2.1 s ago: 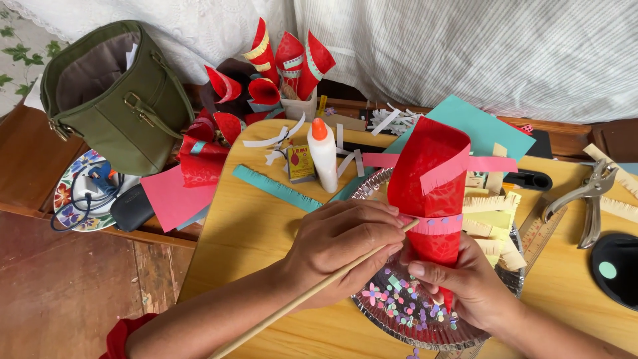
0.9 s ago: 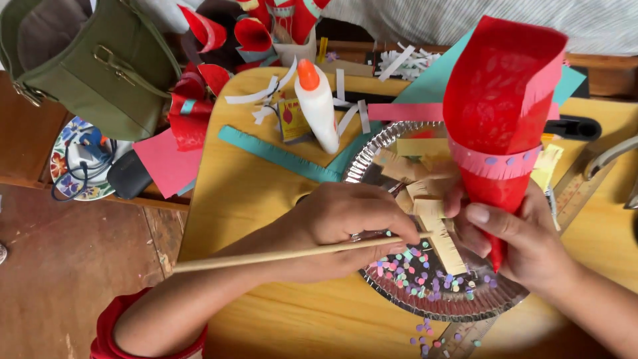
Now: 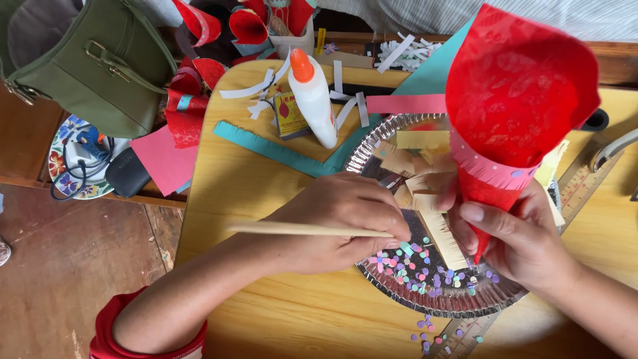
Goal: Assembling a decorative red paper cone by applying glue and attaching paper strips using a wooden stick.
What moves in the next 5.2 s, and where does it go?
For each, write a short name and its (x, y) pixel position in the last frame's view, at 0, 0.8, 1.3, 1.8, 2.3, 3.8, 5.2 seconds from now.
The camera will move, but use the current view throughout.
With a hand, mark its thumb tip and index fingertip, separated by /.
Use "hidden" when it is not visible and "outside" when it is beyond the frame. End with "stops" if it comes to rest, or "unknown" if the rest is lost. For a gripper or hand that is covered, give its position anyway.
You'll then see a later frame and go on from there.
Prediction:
red paper cone with pink fringe: (506, 130) (445, 170) (443, 171) (443, 171) (453, 165) (458, 162) (439, 181)
long wooden stick: (314, 230) (313, 288) (318, 290) (318, 287) (293, 287) (298, 275) (328, 282)
left hand: (399, 235)/(402, 241) (409, 230)/(418, 226) (410, 228)/(417, 230) (412, 223)/(418, 227) (413, 230)/(411, 224) (415, 232)/(412, 226) (404, 212)/(401, 221)
right hand: (466, 210)/(449, 191) (428, 233)/(424, 229) (426, 235)/(424, 232) (425, 235)/(423, 232) (447, 222)/(439, 208) (453, 218)/(437, 206) (429, 238)/(420, 204)

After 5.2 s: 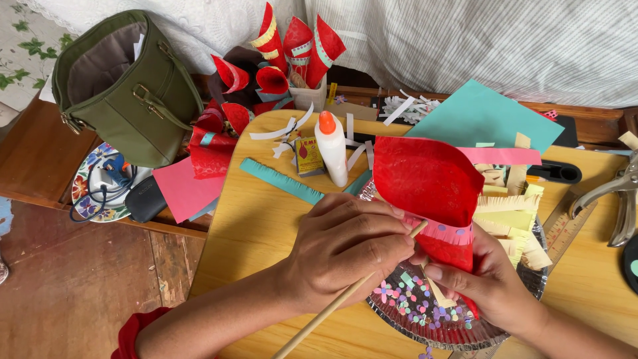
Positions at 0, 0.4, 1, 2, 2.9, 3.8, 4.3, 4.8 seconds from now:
red paper cone with pink fringe: (439, 219) (441, 217) (475, 192) (475, 184) (473, 186) (440, 210) (436, 214) (436, 215)
long wooden stick: (344, 296) (339, 293) (315, 291) (342, 308) (363, 279) (294, 284) (300, 289) (304, 292)
left hand: (409, 239)/(407, 246) (414, 243)/(406, 244) (428, 290)/(425, 282) (434, 305)/(431, 299) (418, 282)/(415, 283) (404, 243)/(404, 234) (403, 238)/(404, 233) (405, 238)/(405, 234)
right hand: (430, 271)/(422, 239) (434, 266)/(422, 238) (468, 253)/(442, 239) (459, 246)/(445, 240) (456, 243)/(446, 240) (430, 261)/(421, 250) (427, 264)/(421, 248) (425, 268)/(419, 246)

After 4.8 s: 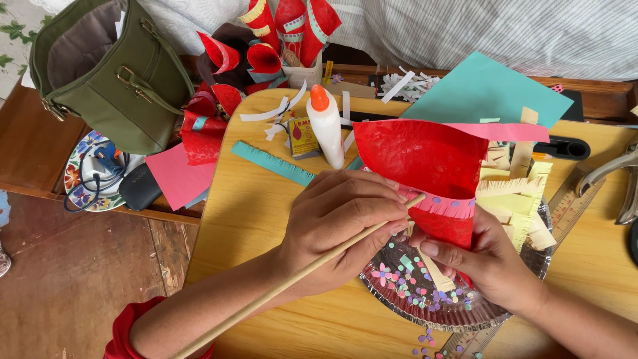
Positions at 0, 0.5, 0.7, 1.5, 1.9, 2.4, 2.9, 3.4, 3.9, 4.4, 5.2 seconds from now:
red paper cone with pink fringe: (435, 194) (438, 191) (439, 191) (471, 166) (463, 170) (451, 175) (459, 171) (452, 175) (435, 186) stops
long wooden stick: (297, 276) (291, 276) (292, 278) (332, 256) (357, 268) (295, 264) (304, 256) (301, 266) (285, 271) (299, 273) (341, 279)
left hand: (402, 218)/(402, 214) (398, 219)/(400, 214) (400, 225)/(400, 218) (398, 279)/(397, 276) (393, 273)/(393, 274) (412, 245)/(413, 242) (414, 238)/(412, 235) (411, 230)/(412, 225) (392, 212)/(394, 206) (393, 208)/(395, 205) (399, 220)/(401, 220)
right hand: (424, 248)/(417, 227) (430, 242)/(421, 231) (432, 240)/(420, 234) (453, 232)/(441, 225) (449, 231)/(434, 227) (444, 231)/(427, 233) (439, 240)/(424, 220) (431, 243)/(425, 231) (421, 247)/(415, 232) stops

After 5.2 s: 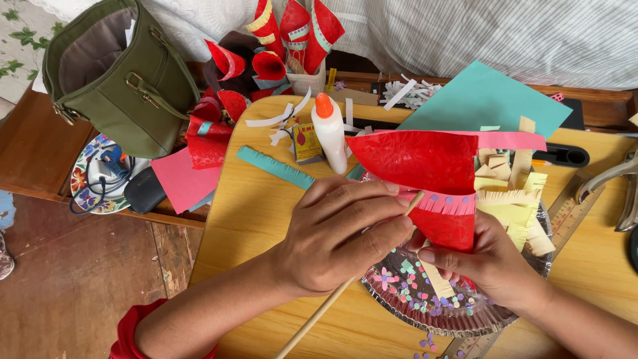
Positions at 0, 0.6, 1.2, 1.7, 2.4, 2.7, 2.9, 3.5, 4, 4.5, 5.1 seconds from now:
red paper cone with pink fringe: (435, 195) (435, 195) (446, 183) (488, 158) (464, 165) (464, 165) (463, 165) (459, 168) (458, 169) (443, 179) (438, 183)
long wooden stick: (344, 283) (350, 281) (330, 292) (335, 268) (366, 278) (354, 262) (345, 259) (377, 278) (326, 244) (301, 273) (322, 271)
left hand: (400, 226)/(402, 226) (400, 222)/(405, 229) (400, 238)/(404, 240) (422, 281)/(428, 277) (415, 294)/(416, 295) (412, 285)/(405, 289) (412, 288)/(409, 287) (404, 278)/(393, 280) (417, 257)/(408, 259) (389, 212)/(389, 214) (385, 204)/(386, 209)
right hand: (424, 255)/(414, 236) (424, 256)/(417, 238) (433, 244)/(425, 239) (475, 223)/(458, 224) (452, 234)/(444, 226) (451, 233)/(447, 224) (450, 233)/(444, 227) (447, 235)/(442, 227) (448, 231)/(440, 228) (437, 235)/(436, 227) (430, 237)/(426, 227)

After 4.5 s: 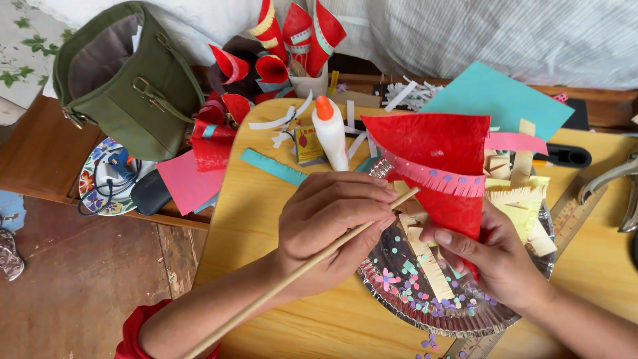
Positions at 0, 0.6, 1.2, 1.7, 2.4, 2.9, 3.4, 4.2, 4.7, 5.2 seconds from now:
red paper cone with pink fringe: (443, 179) (438, 184) (438, 186) (438, 186) (438, 185) (466, 177) (456, 171) (453, 168) (447, 173) (443, 172)
long wooden stick: (301, 271) (321, 270) (327, 271) (331, 270) (308, 272) (289, 278) (349, 307) (360, 307) (297, 255) (369, 272)
left hand: (388, 212)/(387, 213) (383, 204)/(384, 209) (382, 200)/(384, 211) (381, 201)/(383, 212) (386, 209)/(380, 209) (399, 251)/(401, 255) (435, 308)/(440, 307) (428, 297)/(426, 301) (412, 265)/(414, 264) (401, 283)/(394, 284)
right hand: (437, 236)/(436, 228) (431, 238)/(427, 228) (430, 241)/(427, 233) (430, 240)/(425, 237) (432, 240)/(428, 233) (472, 236)/(446, 232) (449, 238)/(445, 215) (452, 229)/(445, 226) (447, 230)/(443, 226) (446, 231)/(440, 226)

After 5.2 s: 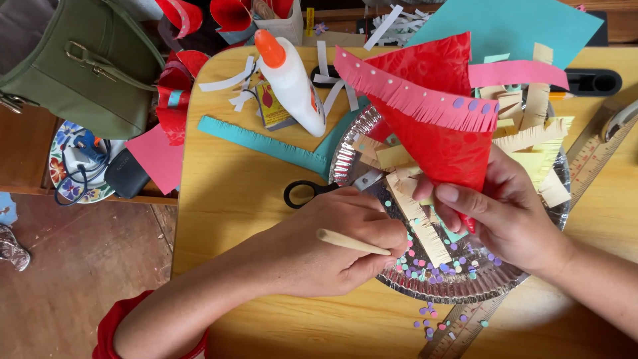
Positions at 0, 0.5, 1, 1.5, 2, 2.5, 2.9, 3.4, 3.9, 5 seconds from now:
long wooden stick: (356, 244) (366, 252) (352, 257) (372, 280) (249, 208) (249, 161) (234, 159) (230, 260) (233, 251) (237, 242)
left hand: (392, 253)/(385, 255) (405, 265)/(397, 267) (406, 254)/(403, 252) (410, 255)/(399, 257) (389, 210)/(387, 203) (364, 179)/(365, 168) (358, 176)/(369, 165) (325, 166)/(325, 152) (315, 153)/(316, 135) (314, 151)/(316, 129)

